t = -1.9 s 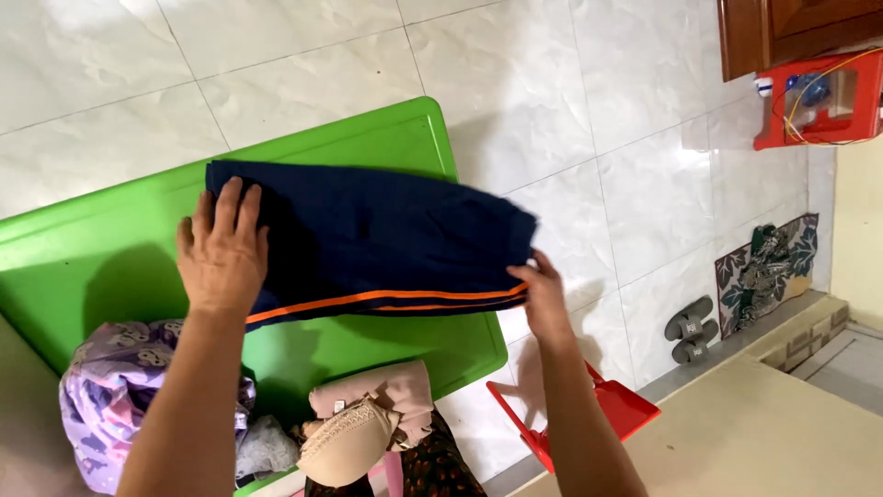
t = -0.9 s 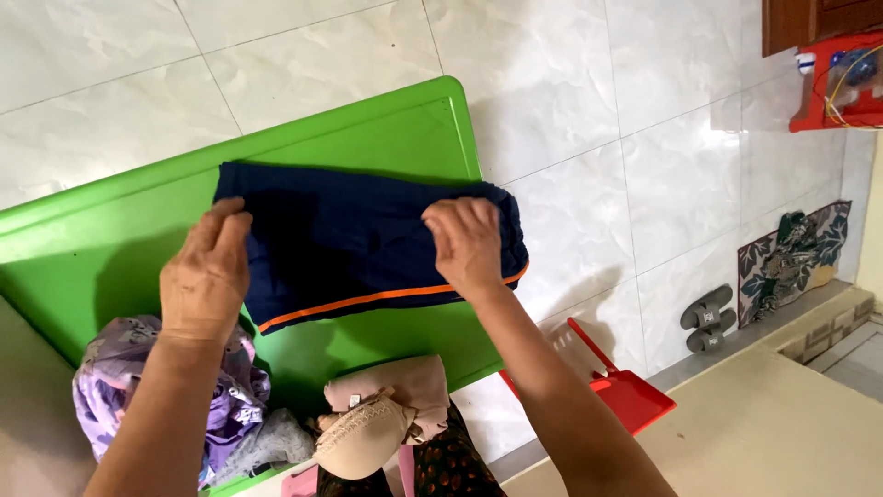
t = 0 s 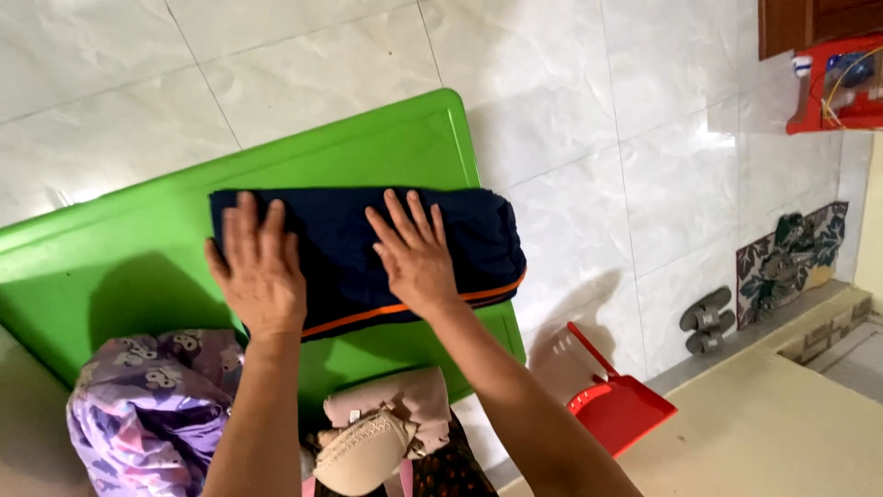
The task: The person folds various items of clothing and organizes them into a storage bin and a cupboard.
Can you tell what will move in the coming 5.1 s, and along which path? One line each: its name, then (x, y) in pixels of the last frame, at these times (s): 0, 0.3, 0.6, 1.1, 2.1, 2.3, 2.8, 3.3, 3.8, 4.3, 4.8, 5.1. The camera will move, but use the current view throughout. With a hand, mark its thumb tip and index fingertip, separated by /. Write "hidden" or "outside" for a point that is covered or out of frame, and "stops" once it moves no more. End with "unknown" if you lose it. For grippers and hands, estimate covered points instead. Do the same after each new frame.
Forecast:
navy shorts with orange stripe: (362, 258) (373, 254) (354, 232) (338, 221) (333, 218) (334, 215) (340, 220) (345, 212) (317, 227) stops
left hand: (292, 234)/(278, 200) (276, 236)/(235, 234) (203, 253)/(175, 262) (275, 257)/(261, 226) (269, 220)/(249, 181) stops
right hand: (378, 242)/(366, 209) (511, 207)/(534, 206) (509, 202)/(516, 175) (384, 195)/(386, 152) (385, 195)/(387, 150) (384, 195)/(389, 150) (503, 146)/(489, 143) (493, 172)/(518, 142) (376, 240)/(367, 194) (348, 232)/(363, 188) (346, 206)/(334, 162) (349, 190)/(330, 150)

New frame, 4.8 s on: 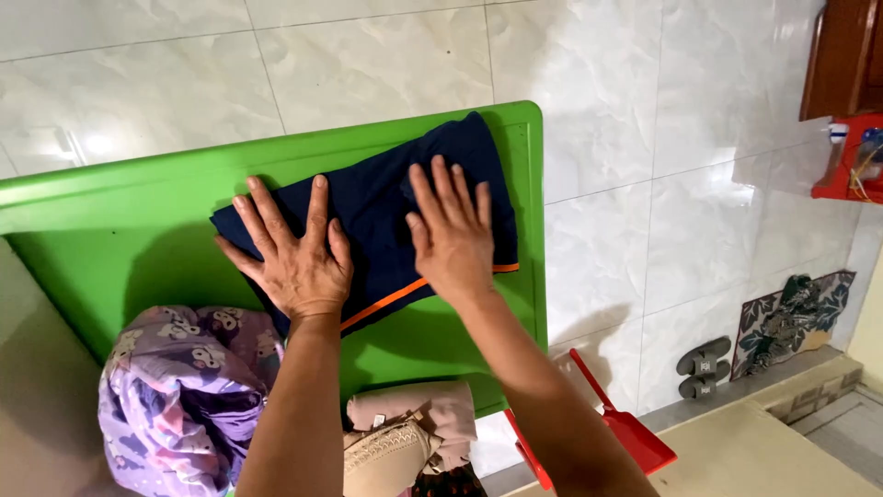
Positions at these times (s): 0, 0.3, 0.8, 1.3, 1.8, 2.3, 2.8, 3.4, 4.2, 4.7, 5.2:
navy shorts with orange stripe: (378, 224) (375, 226) (377, 227) (379, 230) (377, 236) (375, 236) (378, 229) (403, 222) stops
left hand: (336, 218)/(324, 174) (333, 218)/(324, 173) (335, 219)/(326, 176) (325, 224)/(304, 184) (294, 289)/(277, 250) (291, 269)/(282, 286) (291, 265)/(254, 271) (326, 253)/(316, 214) (382, 270)/(331, 241) (390, 274)/(365, 218) (399, 256)/(387, 222)
right hand: (412, 214)/(413, 169) (418, 199)/(411, 156) (428, 212)/(410, 159) (411, 211)/(425, 158) stops

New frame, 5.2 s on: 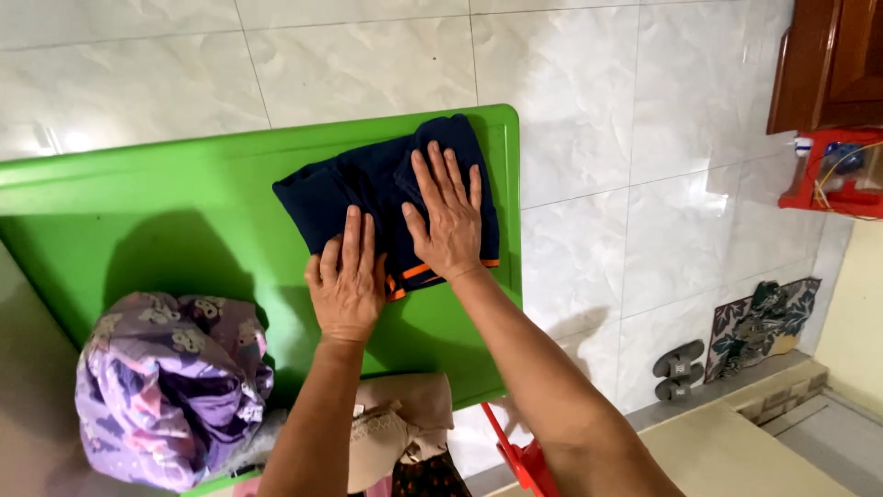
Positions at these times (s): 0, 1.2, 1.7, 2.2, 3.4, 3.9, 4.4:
navy shorts with orange stripe: (389, 210) (345, 230) (377, 275) (379, 273) (382, 247) (367, 246) (358, 248)
left hand: (384, 247)/(372, 214) (313, 224)/(270, 230) (355, 252)/(301, 213) (375, 194)/(344, 194) (334, 263)/(303, 257) (451, 252)/(397, 219) (405, 265)/(375, 236)
right hand: (403, 200)/(414, 153) (339, 257)/(336, 209) (405, 277)/(432, 248) (416, 220)/(424, 217) (499, 244)/(530, 216) (451, 299)/(449, 266) (446, 274)/(485, 246)

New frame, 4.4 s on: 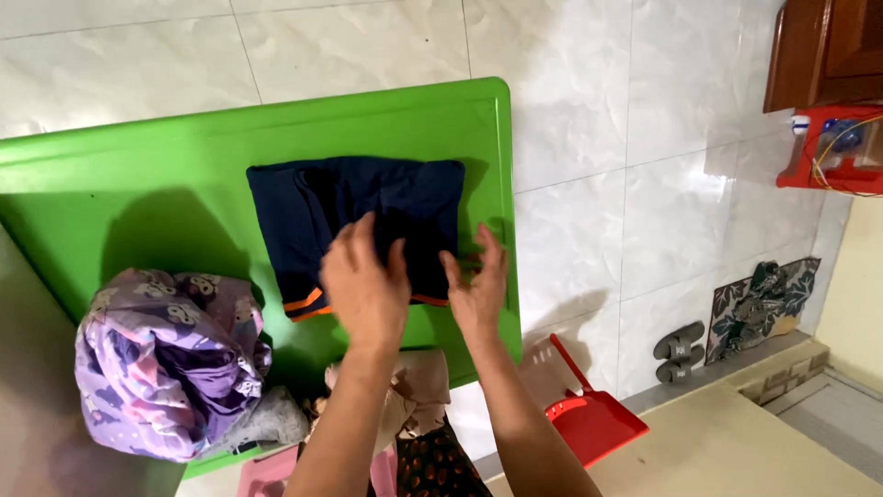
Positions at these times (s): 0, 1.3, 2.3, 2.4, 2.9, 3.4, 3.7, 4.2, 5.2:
navy shorts with orange stripe: (356, 228) (324, 251) (292, 494) outside outside outside outside outside outside
beige bra: (393, 410) (393, 410) hidden hidden hidden hidden hidden hidden (376, 393)
left hand: (402, 244)/(372, 214) (295, 247)/(302, 263) outside/(228, 496) outside outside outside outside outside (369, 422)/(349, 409)
right hand: (443, 254)/(481, 226) (340, 300)/(332, 266) outside outside outside outside outside/(89, 491) outside (402, 421)/(411, 350)

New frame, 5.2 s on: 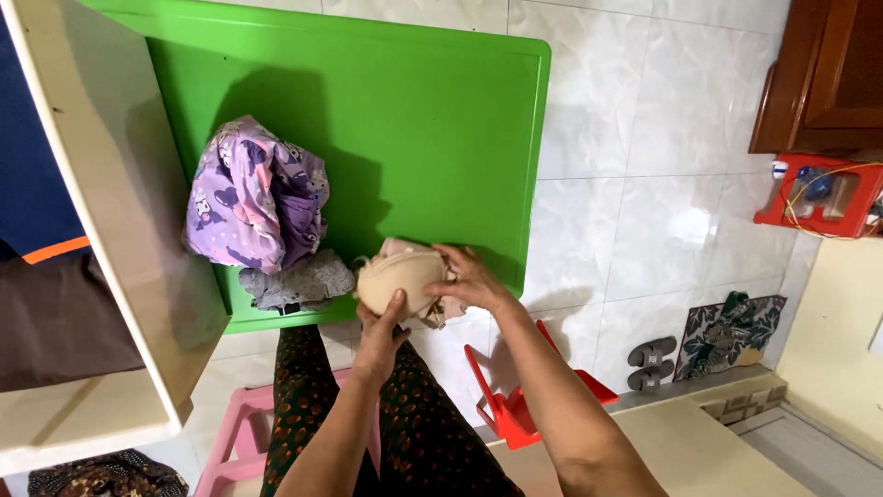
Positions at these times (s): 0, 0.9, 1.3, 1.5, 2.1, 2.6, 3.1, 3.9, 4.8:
gray socks with black trim: (297, 282) (301, 282) (312, 277) (306, 281) (349, 289) (318, 315) (135, 275) outside outside
beige bra: (400, 283) (424, 226) stops
folded pale pink garment: (428, 276) (451, 270) (459, 266) stops
left hand: (399, 289)/(372, 297) (309, 271)/(236, 289) (313, 287)/(296, 286) (302, 300)/(296, 285) (287, 302)/(296, 294) (230, 286)/(320, 269) (115, 285)/(157, 244) outside outside
right hand: (425, 296)/(436, 249) (447, 221)/(480, 188) (453, 226)/(482, 194) (361, 278)/(354, 251) (378, 298)/(374, 275) (335, 301)/(318, 226) (108, 373)/(141, 224) outside outside

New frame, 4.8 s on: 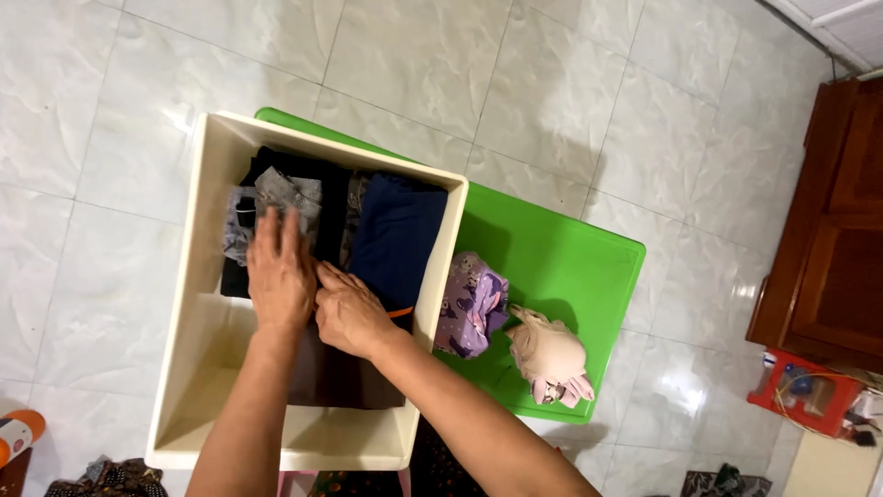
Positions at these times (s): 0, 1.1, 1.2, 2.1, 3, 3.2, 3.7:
gray socks with black trim: (272, 217) (299, 240) stops
beige bra: (548, 349) (548, 349) (548, 349) (612, 394) outside outside outside
folded pale pink garment: (570, 388) (570, 388) (570, 388) (635, 366) outside outside outside
left hand: (306, 242)/(291, 210) (557, 381)/(544, 351) (564, 360)/(534, 335) (618, 395)/(580, 344) outside outside outside
right hand: (315, 305)/(311, 292) (609, 351)/(616, 340) (602, 355)/(604, 357) (668, 421)/(662, 376) outside outside outside

